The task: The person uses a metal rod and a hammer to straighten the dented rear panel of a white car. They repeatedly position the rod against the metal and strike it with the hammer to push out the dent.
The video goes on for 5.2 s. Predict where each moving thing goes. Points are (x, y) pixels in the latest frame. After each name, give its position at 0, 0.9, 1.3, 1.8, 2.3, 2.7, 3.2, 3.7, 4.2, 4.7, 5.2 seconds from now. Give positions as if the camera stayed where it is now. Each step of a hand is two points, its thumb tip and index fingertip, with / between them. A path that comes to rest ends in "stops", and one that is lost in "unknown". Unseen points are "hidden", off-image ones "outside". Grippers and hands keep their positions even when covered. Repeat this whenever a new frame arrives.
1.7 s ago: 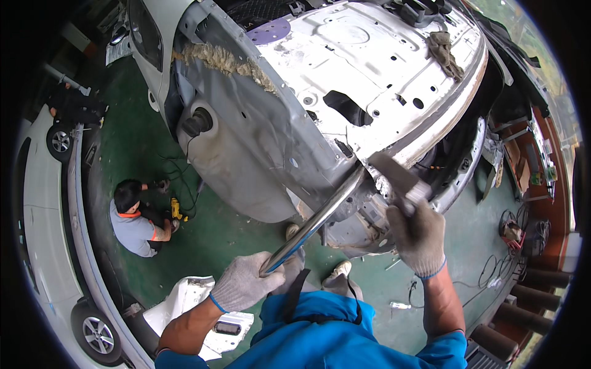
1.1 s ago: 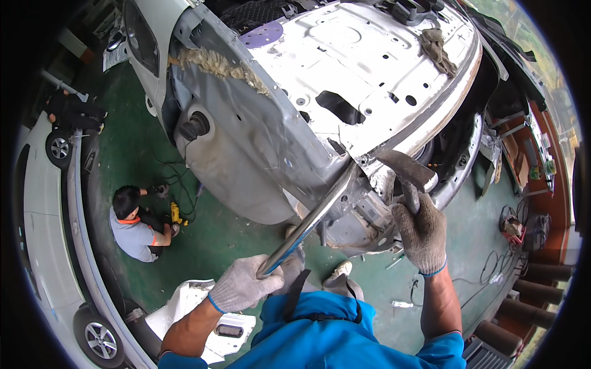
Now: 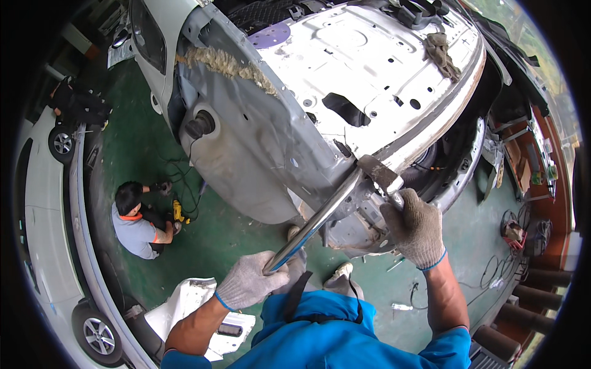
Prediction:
hammer: (391, 192) (397, 200) (392, 198) (406, 238) (399, 242) (394, 239) (382, 239) stops
left hand: (287, 277)/(281, 276) (285, 277)/(278, 276) (286, 277)/(280, 275) (287, 274)/(280, 271) (290, 269)/(285, 270) (288, 269)/(289, 267) (281, 267)/(291, 272) (289, 263)/(298, 254) (290, 265)/(295, 258) (290, 264)/(294, 258) (302, 263)/(292, 266)
right hand: (385, 212)/(398, 202) (386, 218)/(396, 209) (390, 218)/(395, 212) (393, 255)/(398, 255) (387, 260)/(390, 259) (380, 257)/(385, 253) (367, 258)/(373, 257) (367, 252)/(370, 257) stops

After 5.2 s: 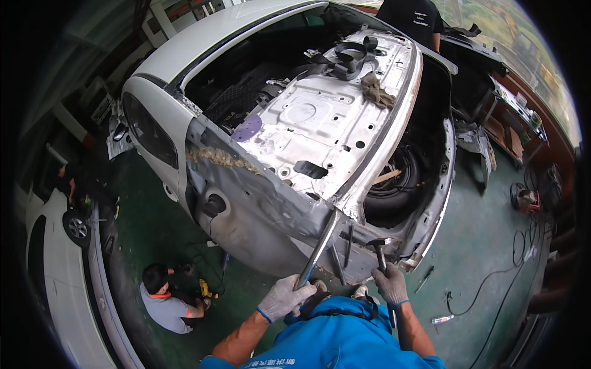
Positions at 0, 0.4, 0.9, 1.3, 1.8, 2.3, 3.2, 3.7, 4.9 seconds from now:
long steel rod: (314, 256) (308, 251) (304, 255) (311, 251) (315, 251) (312, 249) (299, 246) (311, 256) (308, 252)
hammer: (380, 256) (388, 257) (392, 258) (389, 259) (397, 265) (384, 244) (379, 239) (383, 237) (386, 239)
left hand: (314, 289)/(307, 293) (309, 282)/(301, 289) (305, 284)/(298, 289) (311, 281)/(308, 283) (311, 271)/(317, 274) (306, 261)/(319, 265) (288, 268)/(294, 271) (309, 276)/(315, 278) (305, 269)/(313, 274)
right hand: (375, 273)/(378, 272) (380, 272)/(384, 278) (384, 273)/(388, 278) (382, 273)/(385, 276) (383, 278)/(384, 279) (372, 260)/(376, 258) (367, 252)/(372, 250) (370, 251)/(374, 250) (369, 242)/(370, 243)

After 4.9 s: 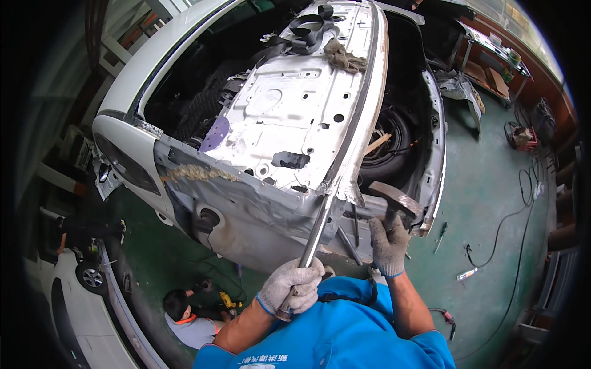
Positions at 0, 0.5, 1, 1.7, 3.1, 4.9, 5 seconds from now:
hammer: (392, 214) (393, 212) (361, 218) (372, 218) (393, 212) (390, 209) (378, 202)
right hand: (374, 221)/(375, 222) (369, 220)/(371, 220) (352, 225)/(355, 226) (364, 230)/(370, 225) (367, 224)/(370, 227) (377, 227)/(379, 218) (371, 219)/(377, 207)

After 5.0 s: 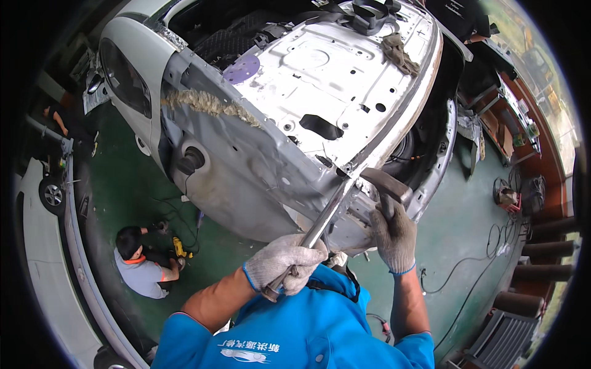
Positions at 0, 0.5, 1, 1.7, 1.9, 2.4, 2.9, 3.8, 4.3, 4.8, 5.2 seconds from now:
long steel rod: (313, 235) (299, 226) (309, 231) (302, 238) (302, 235) (302, 230) (307, 236) (314, 232) (310, 234) (304, 231) (300, 226)
hammer: (387, 202) (388, 200) (391, 203) (386, 202) (388, 202) (386, 197) (380, 195) (397, 204) (381, 188) (375, 189) (391, 198)
left hand: (318, 252)/(322, 257) (295, 247)/(303, 250) (303, 257)/(310, 251) (302, 271)/(304, 269) (299, 272)/(301, 269) (299, 261)/(304, 256) (305, 266)/(313, 263) (315, 256)/(321, 254) (309, 260)/(318, 258) (297, 256)/(310, 255) (285, 256)/(298, 256)
right hand: (375, 216)/(384, 207) (374, 215)/(382, 213) (376, 217)/(381, 214) (372, 217)/(376, 216) (375, 216)/(377, 217) (372, 213)/(377, 212) (370, 210)/(380, 204) (383, 219)/(384, 219) (372, 208)/(381, 205) (368, 206)/(378, 203) (376, 213)/(383, 212)

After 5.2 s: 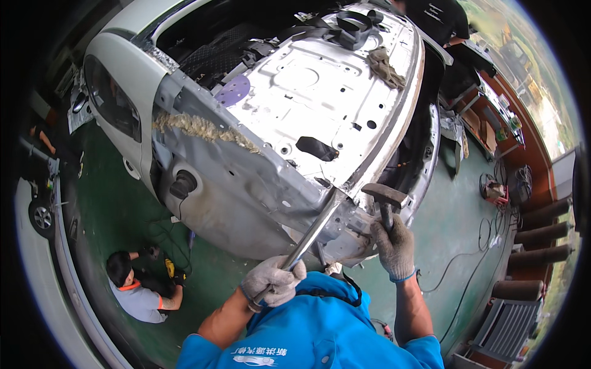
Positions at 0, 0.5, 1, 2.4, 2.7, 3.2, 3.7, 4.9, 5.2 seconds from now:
hammer: (386, 210) (370, 208) (385, 207) (371, 215) (364, 214) (381, 224) (373, 212) (395, 225) (384, 213)
left hand: (292, 276)/(304, 275) (295, 277)/(307, 274) (296, 275)/(307, 273) (310, 273)/(311, 272) (310, 274)/(312, 273) (317, 273)/(317, 271) (320, 263)/(320, 261) (314, 268)/(313, 266) (320, 258)/(319, 259)
right hand: (373, 226)/(379, 224) (368, 223)/(374, 218) (371, 222)/(378, 223) (362, 231)/(370, 225) (360, 231)/(368, 226) (367, 237)/(372, 235) (364, 228)/(372, 222) (379, 239)/(381, 240) (369, 230)/(375, 229)

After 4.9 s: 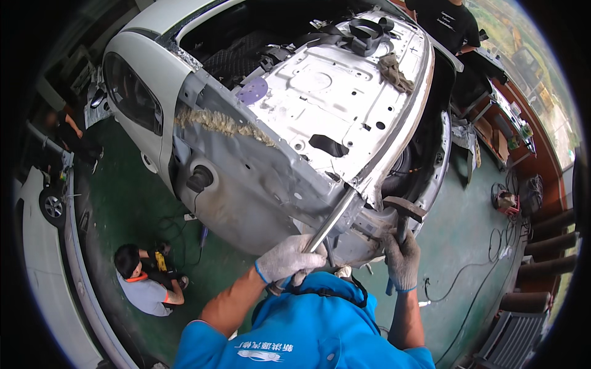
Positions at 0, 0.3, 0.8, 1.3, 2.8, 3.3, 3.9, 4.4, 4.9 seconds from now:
long steel rod: (315, 242) (318, 236) (323, 237) (321, 235) (321, 227) (325, 230) (325, 235) (322, 239) (322, 239)
hammer: (403, 223) (391, 211) (403, 207) (386, 205) (384, 199) (387, 199) (405, 222) (401, 194) (405, 185)
left hand: (322, 261)/(321, 259) (328, 251)/(327, 252) (333, 252)/(332, 253) (331, 251)/(331, 251) (331, 238)/(332, 237) (336, 242)/(337, 241) (330, 252)/(331, 251) stops
right hand: (387, 237)/(388, 238) (377, 227)/(383, 227) (378, 219)/(385, 218) (372, 221)/(381, 219) (374, 215)/(384, 214) (378, 212)/(387, 202) (389, 233)/(388, 237) (390, 212)/(393, 215) (390, 200)/(396, 205)

